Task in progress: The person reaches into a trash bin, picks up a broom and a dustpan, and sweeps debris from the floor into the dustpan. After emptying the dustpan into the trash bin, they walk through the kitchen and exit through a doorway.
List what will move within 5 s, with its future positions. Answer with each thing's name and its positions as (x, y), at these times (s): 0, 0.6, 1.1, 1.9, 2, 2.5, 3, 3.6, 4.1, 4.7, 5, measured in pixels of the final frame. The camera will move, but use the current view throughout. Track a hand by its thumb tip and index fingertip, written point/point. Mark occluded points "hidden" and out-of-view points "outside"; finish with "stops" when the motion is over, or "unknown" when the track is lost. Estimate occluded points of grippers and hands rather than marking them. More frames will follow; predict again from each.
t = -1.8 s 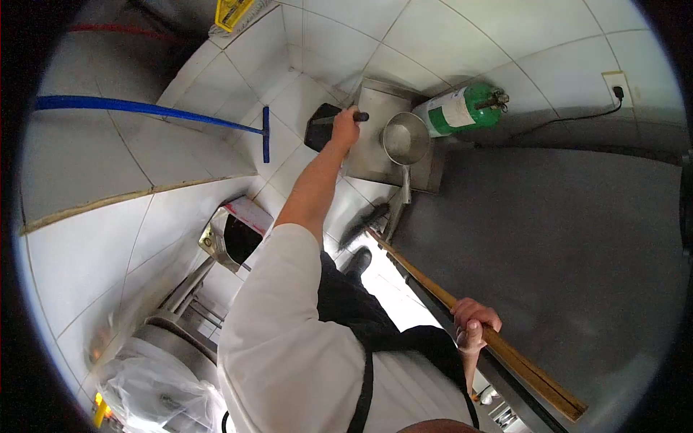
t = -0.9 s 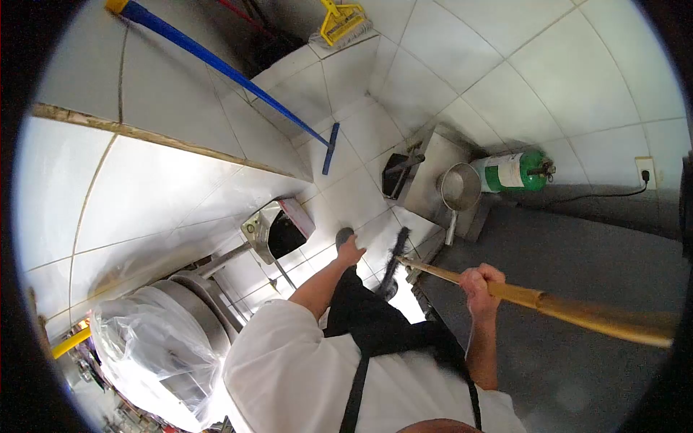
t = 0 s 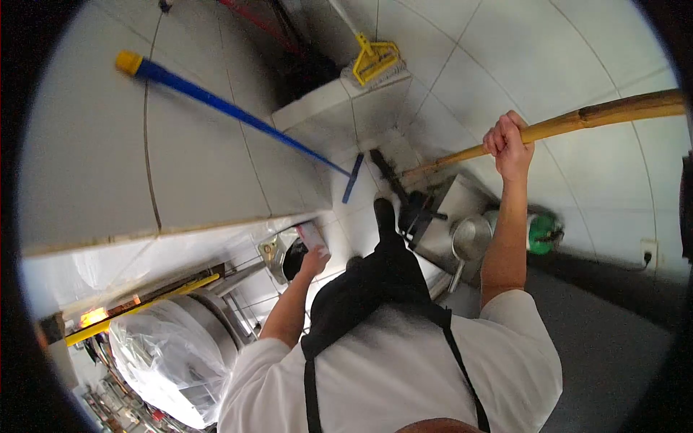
wooden-handled broom with black bristles: (472, 153) (484, 156) (477, 143) (477, 170) (470, 181) (470, 181) hidden hidden hidden hidden hidden
left hand: (330, 258)/(325, 247) (345, 227)/(337, 224) (331, 261)/(323, 263) (328, 282)/(320, 280) (327, 293)/(319, 291) (340, 315)/(334, 316) (337, 313)/(331, 316) (395, 369)/(400, 368) (387, 415)/(391, 413) (437, 400)/(442, 395) outside/(446, 430)
right hand: (505, 117)/(507, 137) (505, 149)/(505, 162) (488, 143)/(491, 145) (495, 168)/(495, 178) (491, 171)/(490, 185) (467, 179)/(465, 187) (339, 209)/(338, 196) (336, 319)/(326, 315) (316, 356)/(312, 350) (343, 427)/(341, 423) (364, 420)/(361, 416)

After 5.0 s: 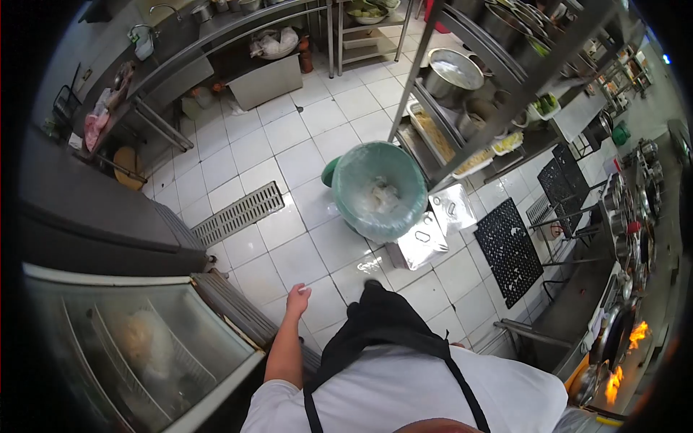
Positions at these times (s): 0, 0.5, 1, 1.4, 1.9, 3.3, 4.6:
left hand: (310, 291)/(303, 287) (245, 254)/(243, 257) (224, 146)/(222, 147) (239, 123)/(236, 124) (277, 81)/(274, 83) (417, 29)/(415, 31) (431, 6)/(429, 8)
right hand: (444, 343)/(445, 345) (360, 176)/(361, 177) (335, 218)/(342, 227) (329, 154)/(332, 163) (348, 64)/(349, 64) (439, 58)/(439, 62) (443, 4)/(443, 6)

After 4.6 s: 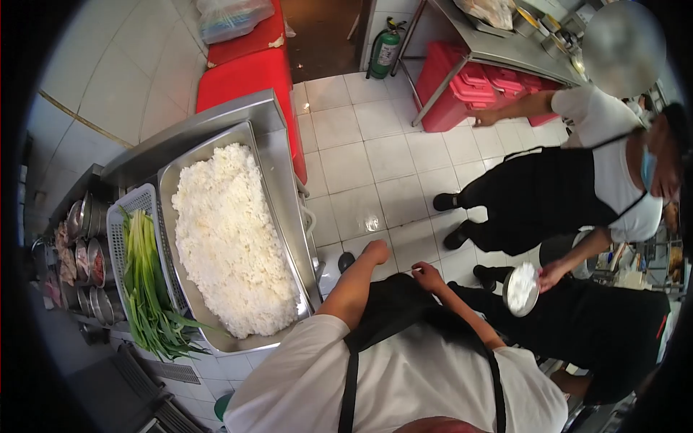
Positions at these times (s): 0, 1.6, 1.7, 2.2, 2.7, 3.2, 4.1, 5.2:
left hand: (388, 251)/(383, 247) (307, 38)/(305, 42) (294, 48)/(295, 50) (292, 27)/(292, 33) (302, 1)/(302, 6) outside/(288, 1) outside outside
right hand: (412, 272)/(414, 268) (377, 44)/(380, 49) (353, 24)/(353, 24) outside outside outside outside (128, 45)/(131, 50)

